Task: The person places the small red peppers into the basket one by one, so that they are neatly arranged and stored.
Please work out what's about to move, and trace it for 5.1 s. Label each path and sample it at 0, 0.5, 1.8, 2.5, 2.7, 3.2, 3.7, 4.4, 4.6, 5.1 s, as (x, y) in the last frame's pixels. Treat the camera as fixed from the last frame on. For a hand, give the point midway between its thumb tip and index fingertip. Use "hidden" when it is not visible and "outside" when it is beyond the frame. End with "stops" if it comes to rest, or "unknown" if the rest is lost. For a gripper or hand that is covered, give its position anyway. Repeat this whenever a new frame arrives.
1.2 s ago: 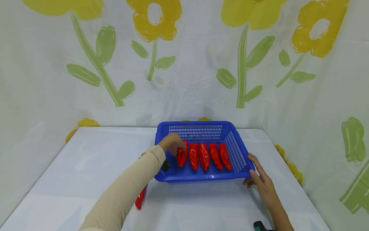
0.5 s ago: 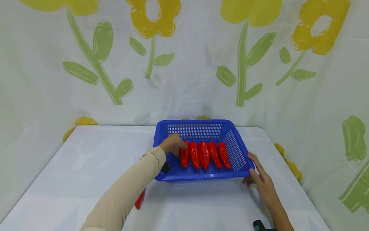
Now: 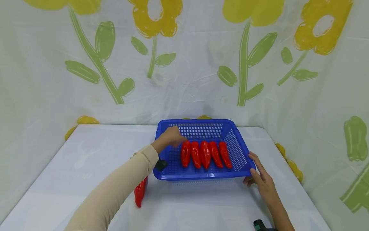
small red pepper: (141, 189) (141, 189) (141, 189) (141, 189) (141, 189) (141, 189) (141, 189) (137, 189) (135, 183) (134, 166)
left hand: (182, 141) (180, 133) (148, 138) (139, 149) (137, 153) (134, 163) (133, 174) (137, 182) (133, 175) (132, 158)

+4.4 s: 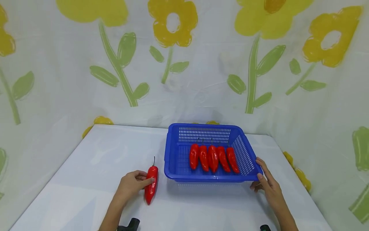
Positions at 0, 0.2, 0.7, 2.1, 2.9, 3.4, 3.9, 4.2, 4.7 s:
small red pepper: (151, 184) (149, 178) (150, 162) (178, 141) (184, 147) (184, 153) (187, 155) stops
left hand: (148, 179) (145, 173) (146, 156) (175, 138) (183, 141) (183, 146) (186, 149) (186, 148) (190, 141)

